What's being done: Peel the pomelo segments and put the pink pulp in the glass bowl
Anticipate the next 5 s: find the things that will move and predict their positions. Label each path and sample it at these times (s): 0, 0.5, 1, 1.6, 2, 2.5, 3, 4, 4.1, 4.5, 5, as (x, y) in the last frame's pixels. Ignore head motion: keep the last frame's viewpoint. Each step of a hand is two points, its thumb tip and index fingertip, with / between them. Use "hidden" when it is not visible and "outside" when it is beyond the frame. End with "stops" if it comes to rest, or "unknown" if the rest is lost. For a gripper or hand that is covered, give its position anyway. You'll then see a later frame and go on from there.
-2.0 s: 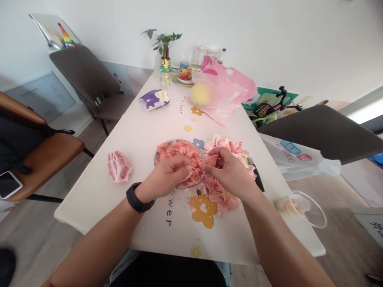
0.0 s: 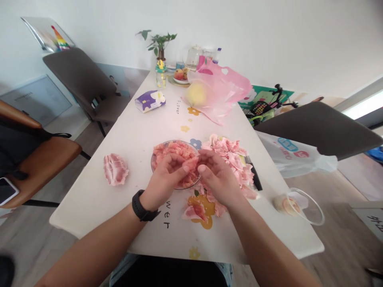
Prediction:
pink pomelo pulp chunk: (191, 164) (191, 164) (187, 157) (208, 153) (208, 157) (191, 161) (184, 157) (184, 160) stops
left hand: (190, 164)/(183, 163) (193, 166)/(190, 162) (183, 159)/(182, 155) (165, 147)/(160, 140) (171, 158)/(176, 150) (182, 164)/(190, 151) (178, 158)/(178, 149) (183, 160)/(181, 153) (183, 160)/(181, 153) (183, 160)/(182, 153) (183, 159)/(178, 156)
right hand: (195, 166)/(195, 152) (190, 165)/(189, 165) (188, 157)/(190, 157) (209, 149)/(209, 154) (209, 153)/(210, 157) (191, 155)/(181, 150) (191, 158)/(189, 155) (187, 164)/(191, 168) (187, 162)/(189, 166) (189, 164)/(191, 171) (184, 165)/(185, 170)

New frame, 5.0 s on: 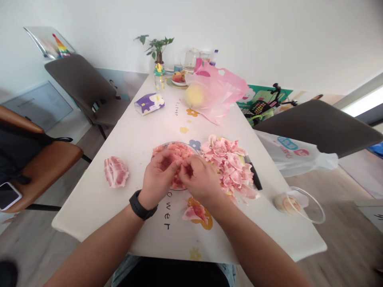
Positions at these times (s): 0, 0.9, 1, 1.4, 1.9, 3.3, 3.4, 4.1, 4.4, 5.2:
pink pomelo pulp chunk: (180, 162) (180, 161) (178, 161) (177, 162) (167, 162) (169, 160) (170, 160) (173, 163) (186, 163) (187, 167)
left hand: (182, 160)/(177, 157) (180, 158)/(175, 155) (180, 158)/(174, 155) (178, 155)/(173, 155) (169, 149)/(171, 152) (175, 152)/(176, 148) (175, 151)/(176, 150) (176, 155)/(179, 164) (186, 165)/(185, 158) (188, 170)/(184, 167)
right hand: (183, 166)/(184, 170) (183, 164)/(185, 170) (182, 163)/(183, 170) (181, 169)/(181, 178) (187, 167)/(190, 170) (194, 158)/(190, 161) (196, 158)/(192, 165) (195, 169)/(193, 157) (187, 166)/(182, 161) (188, 170)/(188, 171)

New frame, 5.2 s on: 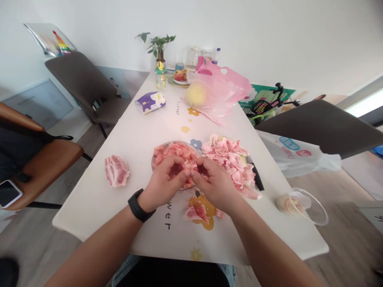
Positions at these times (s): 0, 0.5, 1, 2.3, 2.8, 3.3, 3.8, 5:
pink pomelo pulp chunk: (189, 167) (190, 167) (199, 159) (186, 165) (184, 167) (188, 166) (198, 161) (189, 167)
left hand: (190, 170)/(186, 167) (185, 166)/(177, 166) (167, 163)/(176, 157) (186, 166)/(185, 165) (182, 164)/(180, 170) (177, 158)/(172, 166) (169, 158)/(174, 152) (186, 168)/(188, 165)
right hand: (190, 170)/(190, 171) (191, 170)/(194, 171) (197, 160)/(196, 156) (189, 167)/(183, 163) (185, 170)/(183, 165) (188, 169)/(183, 165) (195, 162)/(194, 158) (196, 165)/(192, 170)

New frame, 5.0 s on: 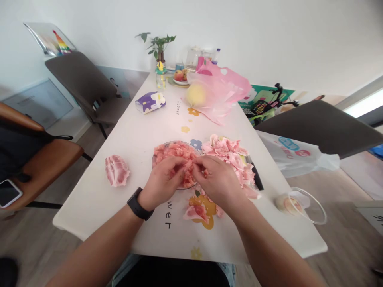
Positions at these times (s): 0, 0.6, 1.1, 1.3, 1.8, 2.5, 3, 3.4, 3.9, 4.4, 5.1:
pink pomelo pulp chunk: (189, 166) (189, 169) (177, 162) (177, 162) (176, 157) (187, 162) (185, 163) (184, 161) (197, 159) (188, 163) (187, 163)
left hand: (186, 167)/(189, 164) (185, 169)/(187, 164) (176, 157)/(177, 158) (176, 156)/(176, 158) (174, 154)/(183, 156) (184, 165)/(188, 158) (182, 163)/(185, 162) (179, 161)/(180, 160) (171, 161)/(176, 157) (187, 167)/(187, 162) (185, 165)/(182, 164)
right hand: (196, 164)/(192, 170) (198, 167)/(198, 170) (200, 162)/(203, 169) (204, 166)/(210, 174) (226, 174)/(222, 179) (189, 165)/(186, 159) (186, 164)/(184, 163) (185, 164)/(185, 165) (194, 159)/(192, 157) (189, 162)/(186, 156) (188, 161)/(189, 160)

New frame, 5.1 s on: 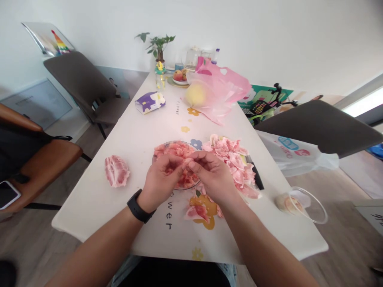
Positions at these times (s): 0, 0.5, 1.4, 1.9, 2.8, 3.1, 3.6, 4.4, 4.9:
pink pomelo pulp chunk: (187, 163) (182, 161) (179, 163) (182, 162) (169, 150) (171, 151) (172, 155) (194, 154) (184, 159)
left hand: (186, 165)/(183, 164) (177, 161)/(177, 161) (181, 161)/(177, 160) (183, 163)/(176, 161) (170, 150)/(167, 149) (172, 151)/(169, 149) (174, 152)/(170, 152) (181, 164)/(185, 161) (187, 164)/(183, 170)
right hand: (189, 161)/(189, 160) (180, 163)/(178, 155) (199, 154)/(197, 148) (186, 157)/(187, 155) (180, 156)/(172, 149) (173, 153)/(167, 152) (178, 156)/(176, 165) (191, 150)/(191, 156) (182, 151)/(186, 162)

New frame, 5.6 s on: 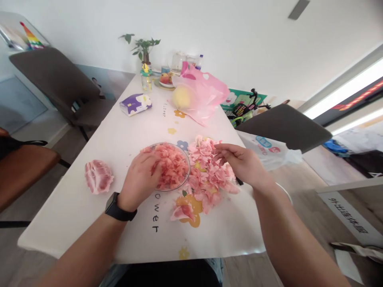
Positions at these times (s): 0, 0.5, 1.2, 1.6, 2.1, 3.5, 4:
small pomelo segment with membrane: (183, 212) (183, 212) (187, 212) (186, 201) (182, 192) (179, 182) (181, 179)
left hand: (162, 163)/(166, 161) (157, 162)/(162, 156) (187, 221)/(185, 211) (187, 210)/(188, 204) (185, 203)/(190, 181) (177, 187)/(182, 170) (182, 184)/(180, 168)
right hand: (221, 150)/(214, 148) (229, 156)/(225, 156) (229, 162)/(229, 146) (200, 196)/(198, 193) (193, 197)/(187, 201) (185, 188)/(186, 191) (202, 175)/(200, 176)

